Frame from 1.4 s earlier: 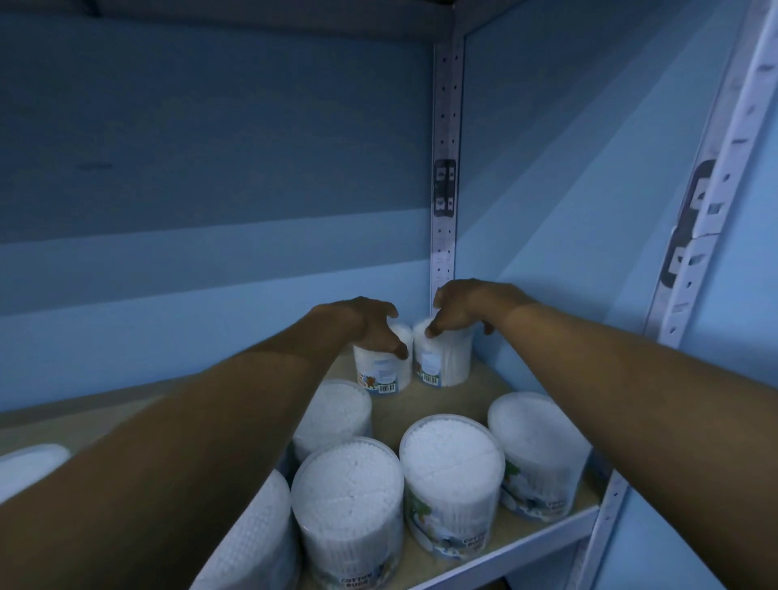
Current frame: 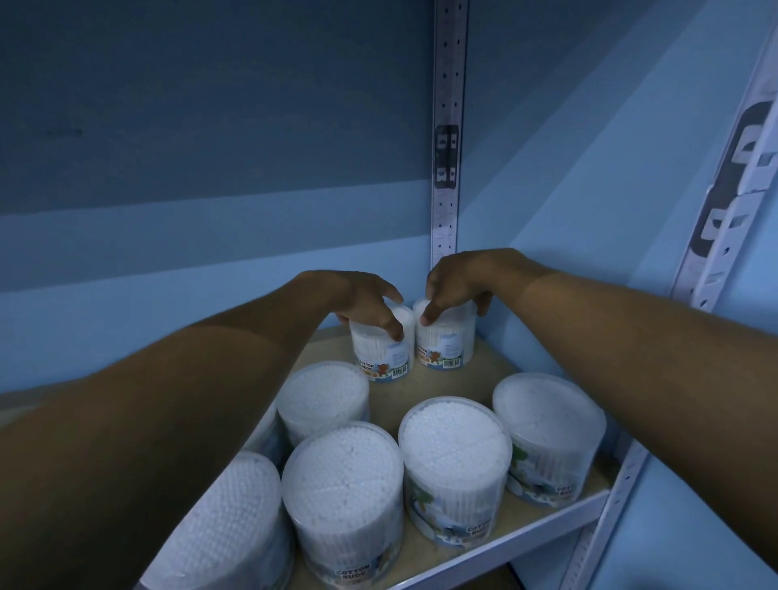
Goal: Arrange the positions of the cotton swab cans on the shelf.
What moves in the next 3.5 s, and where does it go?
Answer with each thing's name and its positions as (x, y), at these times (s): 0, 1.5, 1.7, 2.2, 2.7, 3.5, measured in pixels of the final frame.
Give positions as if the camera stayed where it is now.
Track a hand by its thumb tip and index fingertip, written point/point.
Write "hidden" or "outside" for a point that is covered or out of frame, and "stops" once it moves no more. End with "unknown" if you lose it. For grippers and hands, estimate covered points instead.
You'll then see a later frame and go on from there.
clear cotton swab can: (383, 347) (382, 350) (382, 350) (381, 355) (391, 369) (402, 383)
clear cotton swab can: (445, 337) (445, 339) (446, 339) (446, 342) (456, 353) (476, 365)
left hand: (401, 332)/(399, 297) (417, 324)/(386, 296) (409, 328)/(388, 303) (412, 337)/(387, 310) (420, 352)/(393, 321) (442, 376)/(407, 338)
right hand: (420, 324)/(434, 298) (428, 322)/(420, 294) (423, 323)/(420, 302) (425, 325)/(419, 302) (434, 335)/(426, 312) (455, 363)/(442, 331)

